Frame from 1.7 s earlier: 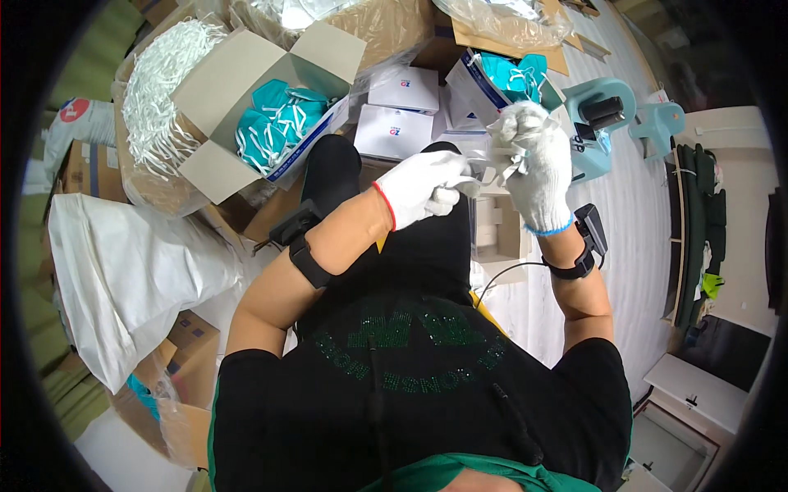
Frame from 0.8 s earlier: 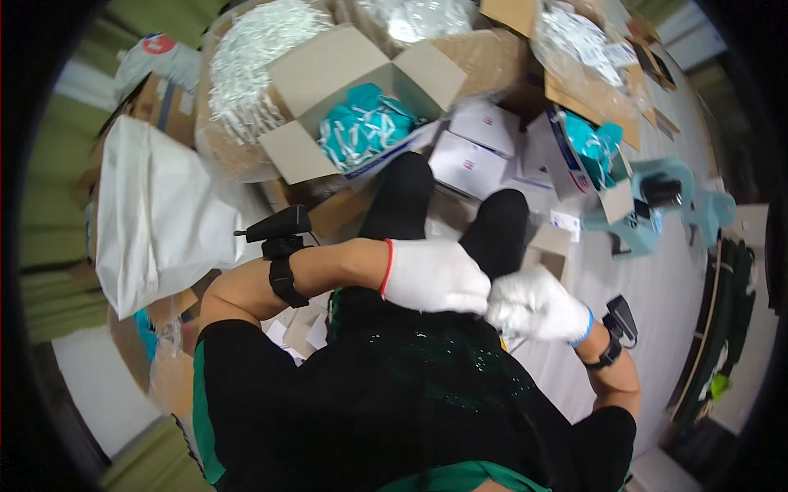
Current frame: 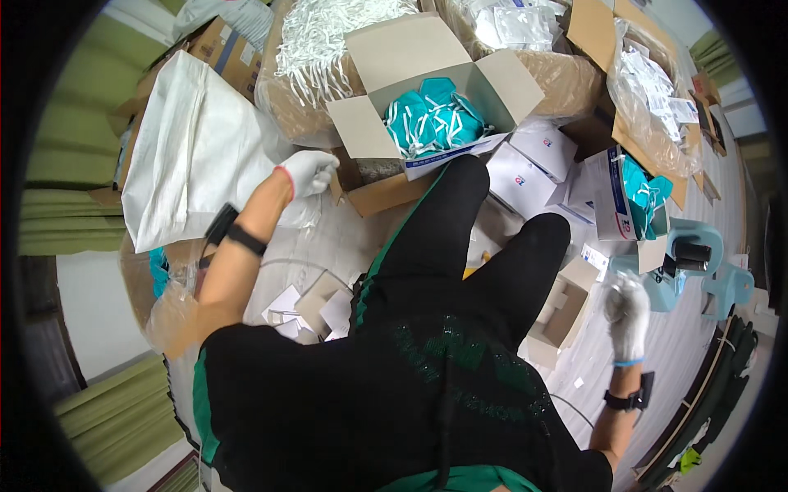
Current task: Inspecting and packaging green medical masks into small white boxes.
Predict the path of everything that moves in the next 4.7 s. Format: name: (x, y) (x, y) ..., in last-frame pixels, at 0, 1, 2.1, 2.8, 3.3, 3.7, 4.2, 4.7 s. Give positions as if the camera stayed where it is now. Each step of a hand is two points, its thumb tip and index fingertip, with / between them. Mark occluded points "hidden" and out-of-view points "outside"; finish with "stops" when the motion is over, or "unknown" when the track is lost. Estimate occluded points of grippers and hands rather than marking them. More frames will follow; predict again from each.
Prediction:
bunch of white elastic straps: (619, 283) (459, 221) hidden hidden hidden hidden hidden hidden
green folded mask: hidden hidden (400, 107) (420, 121) (461, 75) (451, 81) (472, 76) (520, 111)
green folded mask: hidden hidden hidden hidden (502, 94) (543, 130) (588, 145) (534, 127)
left hand: (332, 154)/(335, 163) (452, 204)/(456, 207) (322, 50)/(324, 48) (398, 106)/(400, 105) (435, 94)/(453, 87) (433, 81)/(419, 74) (454, 72)/(444, 73) (517, 131)/(510, 121)
right hand: (623, 279)/(617, 273) (478, 229)/(457, 214) (524, 292)/(518, 284) (523, 288)/(518, 277) (533, 128)/(512, 130) (573, 160)/(574, 151) (609, 185)/(603, 177) (530, 177)/(536, 167)

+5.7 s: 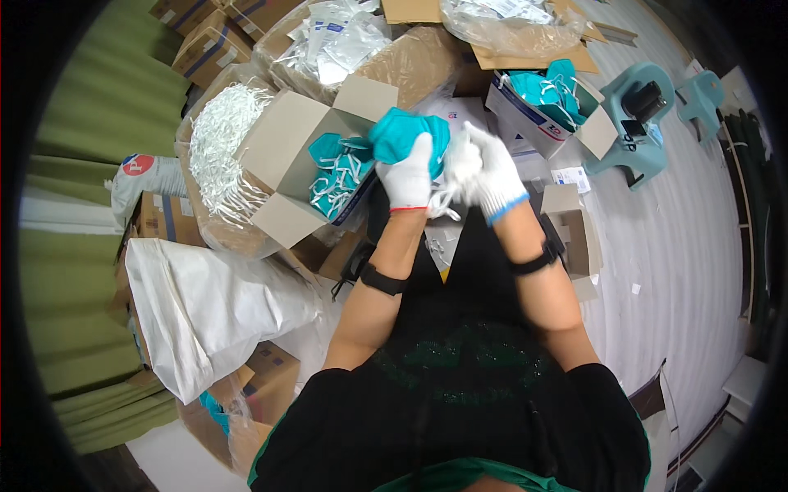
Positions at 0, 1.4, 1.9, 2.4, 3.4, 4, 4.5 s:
green folded mask: (406, 135) (408, 134) (459, 165) (310, 235) hidden hidden hidden
green folded mask: (430, 138) (422, 134) (462, 162) (313, 235) hidden hidden hidden
bunch of white elastic straps: (445, 199) (442, 191) (494, 142) (540, 176) (474, 137) (465, 153) (506, 310)
left hand: (426, 135)/(421, 129) (394, 113)/(392, 114) (476, 157)/(475, 159) (290, 241)/(290, 232) (441, 175)/(438, 141) (472, 183)/(475, 203) (418, 330)/(410, 325)
right hand: (469, 121)/(477, 136) (452, 148)/(440, 161) (485, 134)/(482, 141) (539, 170)/(533, 164) (482, 79)/(478, 93) (462, 141)/(457, 153) (510, 333)/(507, 315)

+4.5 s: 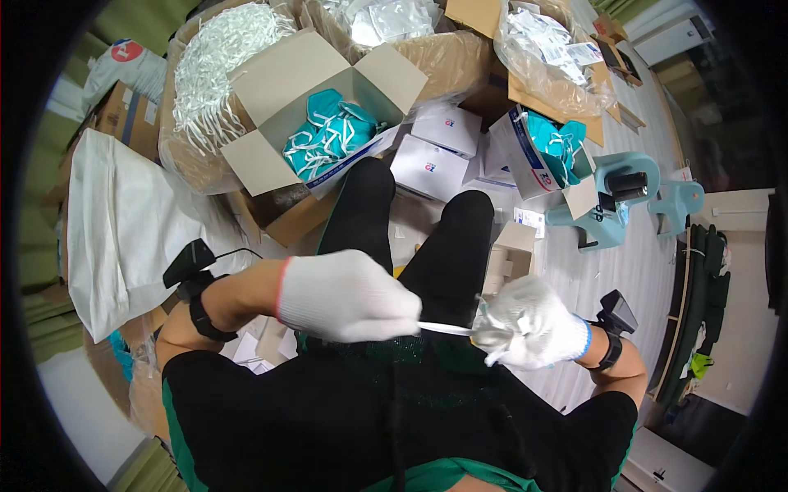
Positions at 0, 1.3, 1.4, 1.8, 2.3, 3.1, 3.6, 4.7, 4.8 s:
bunch of white elastic straps: (490, 332) (524, 195) (481, 229) (482, 334) (571, 226) (356, 207) (174, 111) hidden hidden
left hand: (400, 333)/(387, 324) (488, 237)/(481, 251) (474, 253)/(476, 251) (434, 347)/(421, 336) (276, 226)/(274, 236) (350, 203)/(352, 194) (163, 89)/(180, 87) (310, 119)/(299, 111) (302, 116)/(294, 108)
right hand: (486, 353)/(483, 335) (520, 183)/(514, 185) (479, 219)/(478, 219) (476, 338)/(499, 323) (559, 227)/(557, 221) (389, 188)/(345, 196) (446, 238)/(431, 241) (476, 254)/(464, 256) (468, 235)/(459, 235)

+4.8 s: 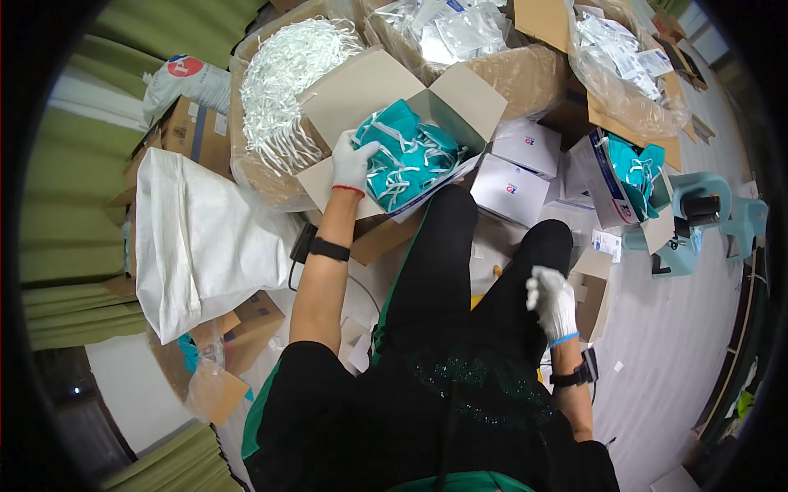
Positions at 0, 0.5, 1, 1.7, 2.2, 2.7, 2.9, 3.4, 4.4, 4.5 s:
green folded mask: (389, 133) (418, 136) (430, 133) (420, 123) (388, 77) (444, 116) (457, 115) (453, 124) (560, 248) (552, 248)
green folded mask: hidden hidden hidden (432, 129) (419, 188) (454, 123) (463, 120) (461, 129) (563, 257) (558, 254)
left hand: (377, 144)/(368, 136) (402, 146)/(396, 134) (351, 104)/(372, 96) (391, 125)/(404, 118) (318, 131)/(359, 91) (413, 134)/(418, 118) (431, 131)/(427, 116) (428, 119)/(439, 124) (524, 231)/(549, 250) (519, 233)/(544, 249)
right hand: (545, 271)/(536, 270) (452, 134)/(456, 114) (451, 129)/(451, 120) (479, 119)/(473, 105) (456, 202)/(452, 192) (500, 124)/(501, 119) (492, 131)/(485, 113) (487, 162)/(491, 194) (560, 227)/(526, 210) (563, 234)/(533, 215)

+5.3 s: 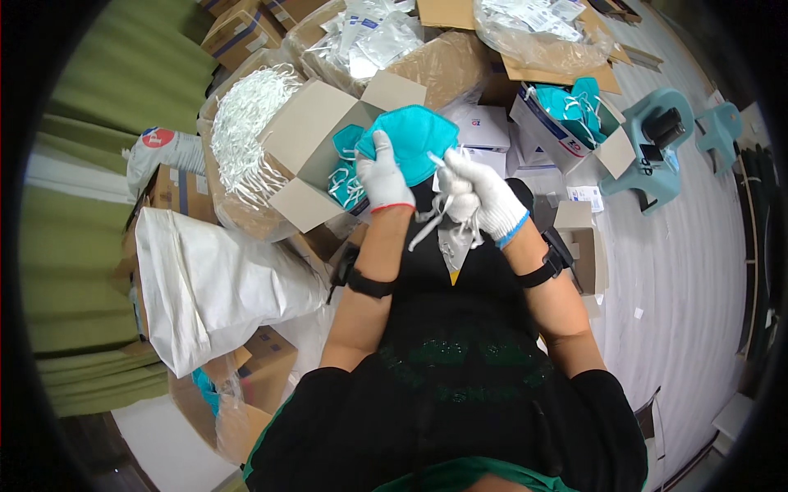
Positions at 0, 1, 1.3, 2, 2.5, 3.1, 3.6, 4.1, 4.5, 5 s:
green folded mask: (412, 141) (197, 284) (150, 302) hidden hidden hidden hidden hidden hidden hidden
green folded mask: (419, 143) (201, 282) hidden hidden hidden hidden hidden hidden hidden hidden
bunch of white elastic straps: (448, 209) (536, 156) (505, 177) (465, 137) (462, 186) (528, 336) (559, 197) (543, 201) (539, 197) (552, 210)
left hand: (375, 130)/(378, 125) (191, 286)/(189, 288) (159, 293)/(148, 305) (472, 177)/(473, 157) (464, 212)/(458, 226) (437, 348)/(428, 339) (448, 201)/(458, 198) (522, 203)/(545, 229) (514, 196)/(531, 228) (529, 232)/(525, 246)
right hand: (451, 153)/(451, 170) (526, 149)/(523, 146) (513, 144)/(500, 138) (462, 77)/(451, 88) (460, 187)/(463, 189) (523, 347)/(524, 340) (564, 120)/(564, 143) (547, 124)/(549, 143) (547, 122)/(546, 143) (555, 138)/(547, 155)

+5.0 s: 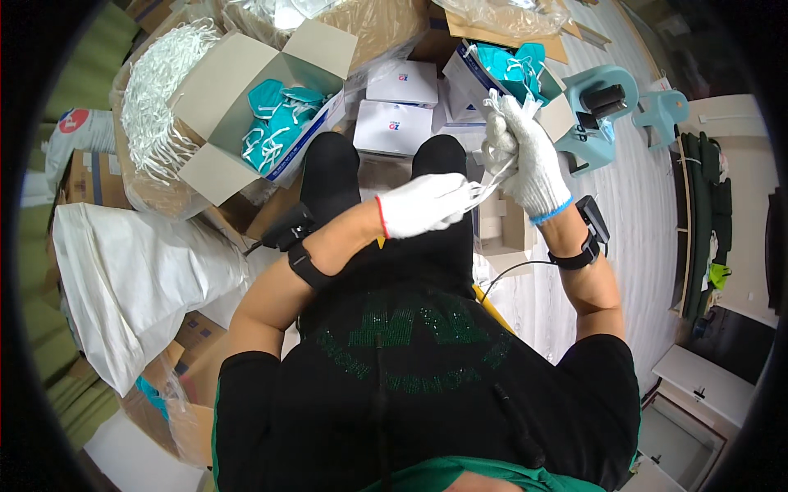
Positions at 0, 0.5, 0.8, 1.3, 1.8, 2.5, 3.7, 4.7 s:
bunch of white elastic straps: (500, 172) (500, 184) (457, 191) (477, 225) (492, 248) (433, 176) (162, 95) hidden
green folded mask: hidden hidden hidden hidden hidden hidden (271, 129) (280, 106)
left hand: (473, 194)/(468, 209) (456, 167)/(453, 183) (450, 168)/(450, 192) (433, 238)/(424, 248) (346, 276)/(330, 288) (244, 207)/(252, 208) (156, 76)/(174, 80) (267, 118)/(263, 117)
right hand: (509, 98)/(499, 114) (531, 124)/(520, 145) (440, 207)/(454, 203) (439, 245)/(477, 257) (495, 257)/(500, 263) (444, 151)/(441, 169) (419, 203)/(409, 210) (420, 204)/(412, 211)

